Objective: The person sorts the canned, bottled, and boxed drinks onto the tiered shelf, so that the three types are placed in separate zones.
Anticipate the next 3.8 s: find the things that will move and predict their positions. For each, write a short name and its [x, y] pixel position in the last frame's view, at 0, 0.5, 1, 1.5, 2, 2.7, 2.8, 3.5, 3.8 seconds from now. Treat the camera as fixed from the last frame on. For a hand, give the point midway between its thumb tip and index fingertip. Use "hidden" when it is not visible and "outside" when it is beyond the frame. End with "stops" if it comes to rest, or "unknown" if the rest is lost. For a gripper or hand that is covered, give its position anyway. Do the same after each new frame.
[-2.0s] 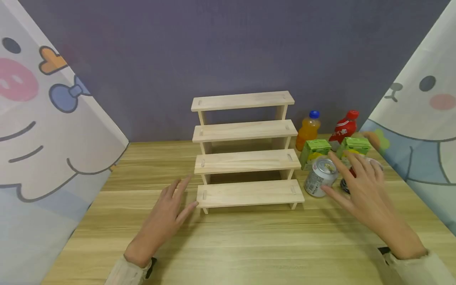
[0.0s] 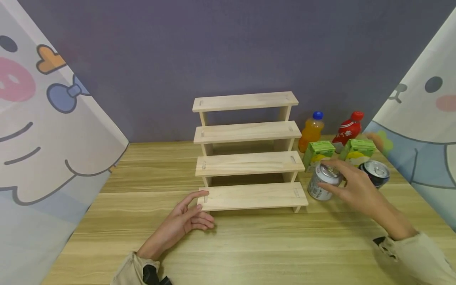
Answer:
silver Diet Coke can: [323, 181] [331, 174] [336, 161] [319, 146] [296, 127] [266, 105] [261, 103] [231, 87] [226, 81]
right hand: [326, 177] [334, 170] [339, 157] [322, 141] [296, 121] [261, 96] [257, 94] [222, 73] [215, 66]

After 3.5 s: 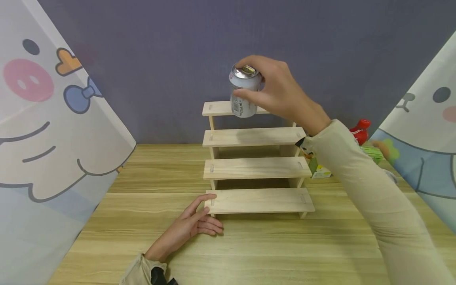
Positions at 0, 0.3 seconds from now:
right hand: [235, 78] [228, 72]

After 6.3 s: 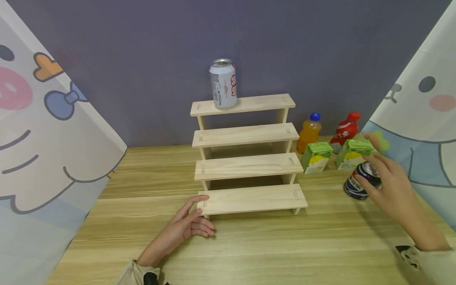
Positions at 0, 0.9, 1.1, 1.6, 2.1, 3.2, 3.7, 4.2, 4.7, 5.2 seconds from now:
blue Pepsi can: [361, 180] [361, 182] [362, 182] [361, 182] [360, 175] [335, 142] [313, 117] [295, 92] [276, 84] [271, 81]
right hand: [365, 167] [372, 176] [372, 177] [367, 178] [366, 170] [342, 135] [317, 110] [297, 80] [275, 68] [268, 64]

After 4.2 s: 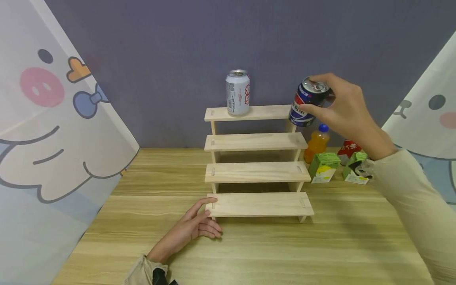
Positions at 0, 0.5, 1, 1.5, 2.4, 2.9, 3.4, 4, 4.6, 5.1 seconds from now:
blue Pepsi can: [308, 102] [290, 94] [284, 92] stops
right hand: [309, 92] [288, 80] [281, 75] [282, 75] [300, 79] [311, 86] [320, 103] [325, 134] [324, 154] [325, 161]

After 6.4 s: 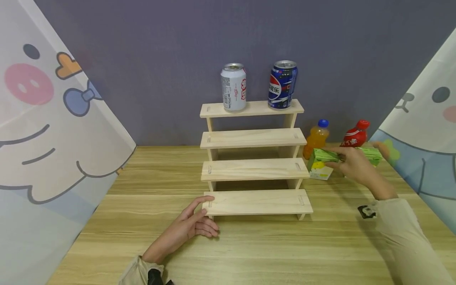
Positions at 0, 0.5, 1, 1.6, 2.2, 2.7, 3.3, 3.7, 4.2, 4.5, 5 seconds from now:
green and yellow drink carton: [322, 164] [322, 160] [322, 155] [330, 142] [324, 124] [298, 120] [257, 121] [236, 125] [226, 124] stops
right hand: [328, 158] [329, 155] [331, 150] [342, 137] [336, 118] [307, 113] [263, 111] [237, 115] [225, 112] stops

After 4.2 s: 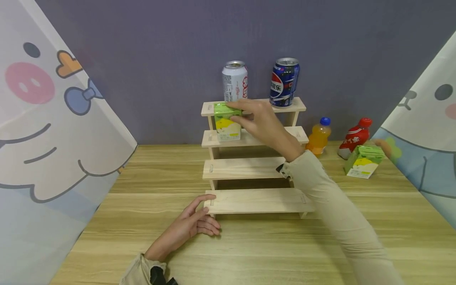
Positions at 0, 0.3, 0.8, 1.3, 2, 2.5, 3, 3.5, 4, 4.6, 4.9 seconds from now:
right hand: [226, 110] [227, 108] [229, 108] [237, 112] [259, 123] [282, 133] [319, 133] [343, 132] [359, 135] [366, 150] [370, 152]

